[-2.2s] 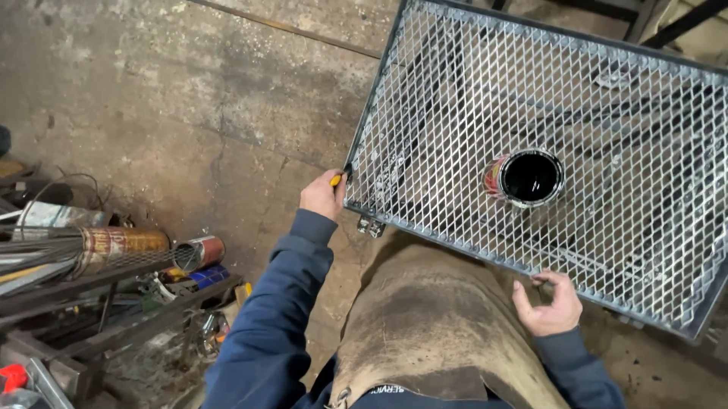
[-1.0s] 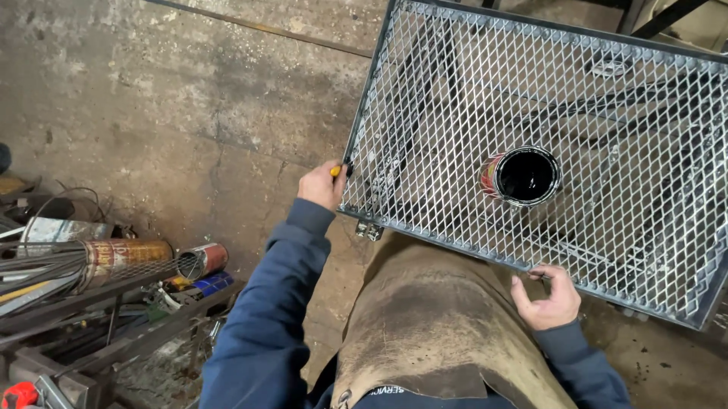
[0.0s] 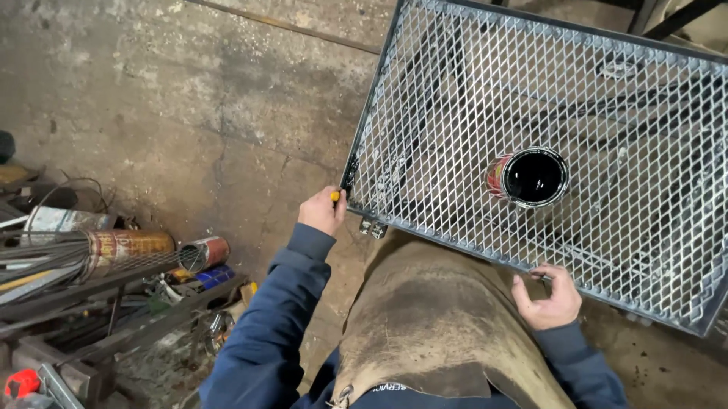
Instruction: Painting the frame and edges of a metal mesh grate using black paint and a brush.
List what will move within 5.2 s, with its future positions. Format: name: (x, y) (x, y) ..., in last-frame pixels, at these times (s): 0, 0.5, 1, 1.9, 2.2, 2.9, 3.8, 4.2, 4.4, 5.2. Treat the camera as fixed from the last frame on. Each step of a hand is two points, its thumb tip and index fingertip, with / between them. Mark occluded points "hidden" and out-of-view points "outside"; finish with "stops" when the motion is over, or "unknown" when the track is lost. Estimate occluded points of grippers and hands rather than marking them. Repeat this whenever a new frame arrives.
yellow-handled paintbrush: (338, 195) (330, 192) (331, 191) (350, 180) (346, 179) (346, 187) (346, 210) (357, 200) (350, 166) (454, 170)
left hand: (343, 194)/(338, 191) (336, 185)/(325, 188) (339, 181)/(325, 185) (356, 182)/(349, 181) (354, 180)/(348, 180) (362, 213)/(360, 206) (367, 227)/(358, 224) (358, 200)/(346, 201) (358, 177)/(339, 179) (446, 171)/(446, 163)
right hand: (519, 279)/(538, 273) (520, 276)/(538, 269) (524, 268)/(542, 263) (547, 280)/(565, 273) (541, 279)/(559, 273) (526, 266)/(542, 261) (531, 265)/(544, 260) (536, 267)/(549, 261) (537, 268)/(550, 262) (542, 274)/(558, 270)

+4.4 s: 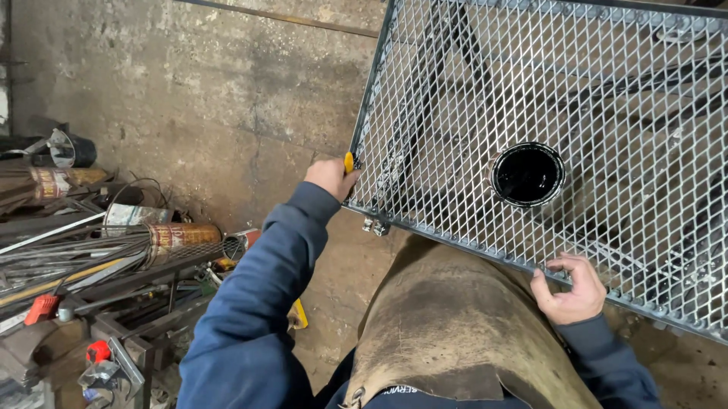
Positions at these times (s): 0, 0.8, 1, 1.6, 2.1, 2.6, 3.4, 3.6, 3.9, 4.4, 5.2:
yellow-handled paintbrush: (349, 165) (418, 176) (495, 180) (514, 161) (513, 159) (513, 160) (326, 158) (331, 158) (338, 148) (350, 133) (349, 117)
left hand: (358, 175)/(340, 178) (409, 178)/(410, 169) (491, 186)/(488, 172) (519, 167)/(517, 152) (518, 165)/(516, 151) (517, 168)/(515, 153) (319, 164)/(322, 157) (330, 160)/(329, 155) (341, 147)/(339, 143) (353, 132)/(351, 127) (355, 115)/(353, 110)
right hand: (539, 270)/(554, 264) (541, 277)/(559, 274) (546, 279)/(564, 277) (563, 284)/(581, 285) (564, 283)/(582, 284) (564, 284)/(582, 285) (538, 268)/(552, 263) (537, 272)/(550, 268) (532, 272)/(546, 270) (525, 272)/(539, 270) (520, 267)/(534, 263)

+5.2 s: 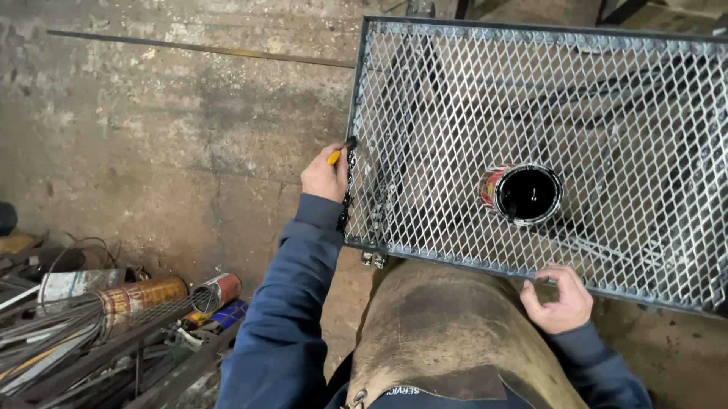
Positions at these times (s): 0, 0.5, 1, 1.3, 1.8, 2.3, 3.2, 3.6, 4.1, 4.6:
yellow-handled paintbrush: (339, 152) (346, 147) (341, 169) (342, 187) (343, 194) (341, 176) (350, 151) (345, 171) (344, 163) (358, 180)
left hand: (345, 150)/(341, 145) (353, 144)/(347, 141) (347, 167)/(344, 161) (343, 187)/(340, 181) (346, 193)/(342, 188) (347, 176)/(342, 173) (356, 155)/(349, 153) (348, 171)/(343, 167) (349, 165)/(346, 157) (360, 192)/(359, 178)
right hand: (528, 281)/(541, 276) (529, 281)/(543, 276) (532, 278)/(547, 273) (533, 283)/(547, 278) (538, 288)/(550, 283) (538, 288)/(551, 284) (536, 287)/(549, 283) (539, 287)/(552, 283) (550, 285)/(564, 282) (555, 286)/(568, 283)

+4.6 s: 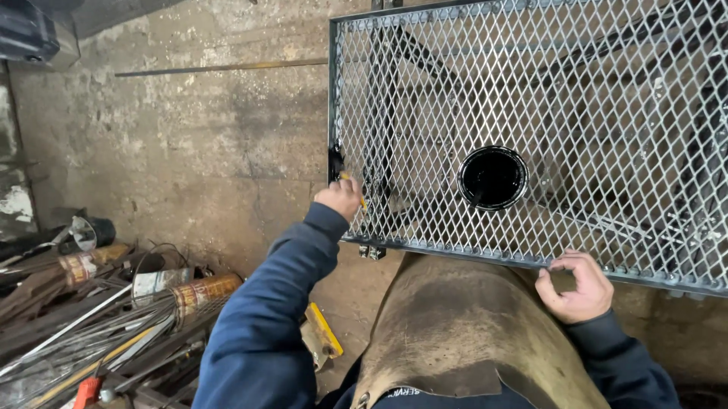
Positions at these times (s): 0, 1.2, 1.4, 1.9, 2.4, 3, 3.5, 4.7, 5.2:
yellow-handled paintbrush: (346, 182) (344, 211) (351, 203) (328, 184) (326, 199) (324, 207) (333, 214) (348, 226) (466, 195)
left hand: (349, 193)/(347, 180) (355, 221)/(348, 210) (353, 207)/(344, 208) (333, 180)/(330, 180) (332, 196)/(329, 196) (334, 208)/(321, 218) (338, 219)/(325, 225) (346, 232)/(343, 220) (469, 203)/(470, 184)
right hand: (542, 269)/(556, 265) (547, 263)/(560, 259) (547, 264)/(560, 260) (548, 270)/(560, 265) (539, 271)/(549, 265) (524, 281)/(536, 276) (489, 276)/(498, 272) (521, 270)/(529, 266) (564, 265)/(574, 262)

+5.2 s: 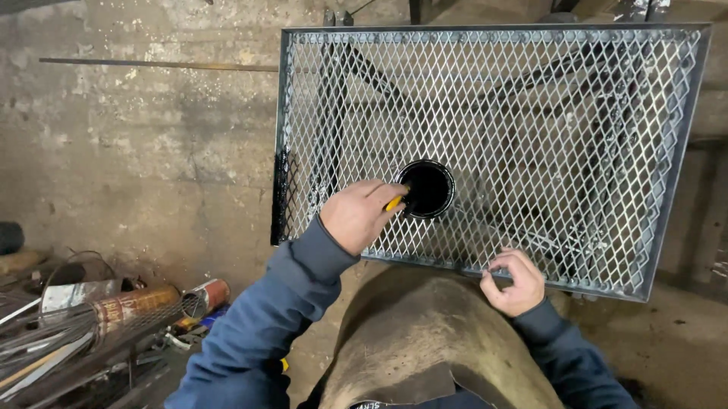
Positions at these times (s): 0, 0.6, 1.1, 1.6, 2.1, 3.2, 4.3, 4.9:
yellow-handled paintbrush: (398, 200) (403, 185) (404, 184) (405, 183) (320, 186) (260, 127) (270, 104) (263, 129)
left hand: (400, 208)/(402, 190) (406, 192)/(407, 177) (407, 190)/(408, 176) (408, 190)/(403, 175) (270, 191)/(300, 188) (257, 124)/(256, 121) (274, 100)/(270, 99) (266, 130)/(263, 127)
right hand: (486, 270)/(494, 267) (494, 269)/(504, 266) (494, 269)/(503, 266) (494, 269)/(503, 264) (485, 266)/(493, 261) (448, 285)/(456, 283) (443, 281)/(452, 281) (443, 282)/(451, 281)

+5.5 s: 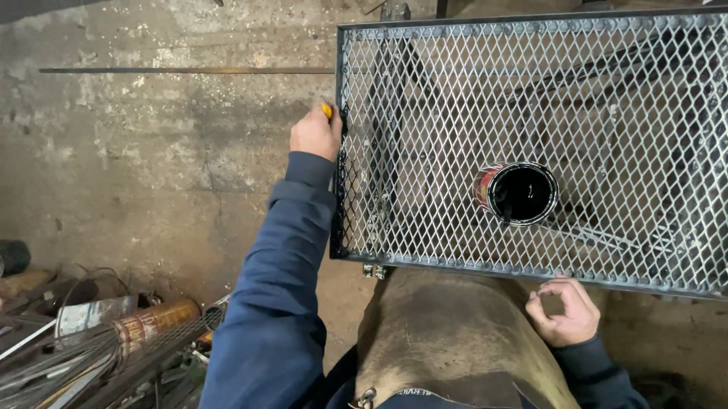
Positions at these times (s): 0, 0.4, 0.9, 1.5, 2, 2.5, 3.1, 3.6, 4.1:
yellow-handled paintbrush: (330, 114) (332, 93) (346, 114) (333, 159) (339, 165) (332, 120) (337, 135) (335, 158) (353, 137)
left hand: (334, 107)/(326, 111) (339, 90)/(327, 94) (354, 116)/(339, 116) (337, 156)/(332, 154) (343, 165)/(337, 162) (335, 121)/(328, 118) (343, 122)/(329, 130) (340, 143)/(330, 151) (358, 161)/(354, 143)
right hand: (533, 293)/(544, 292) (534, 293)/(544, 292) (538, 292)/(548, 289) (540, 294)/(551, 291) (551, 291)/(562, 288) (561, 290)/(573, 288) (562, 288)/(576, 284) stops

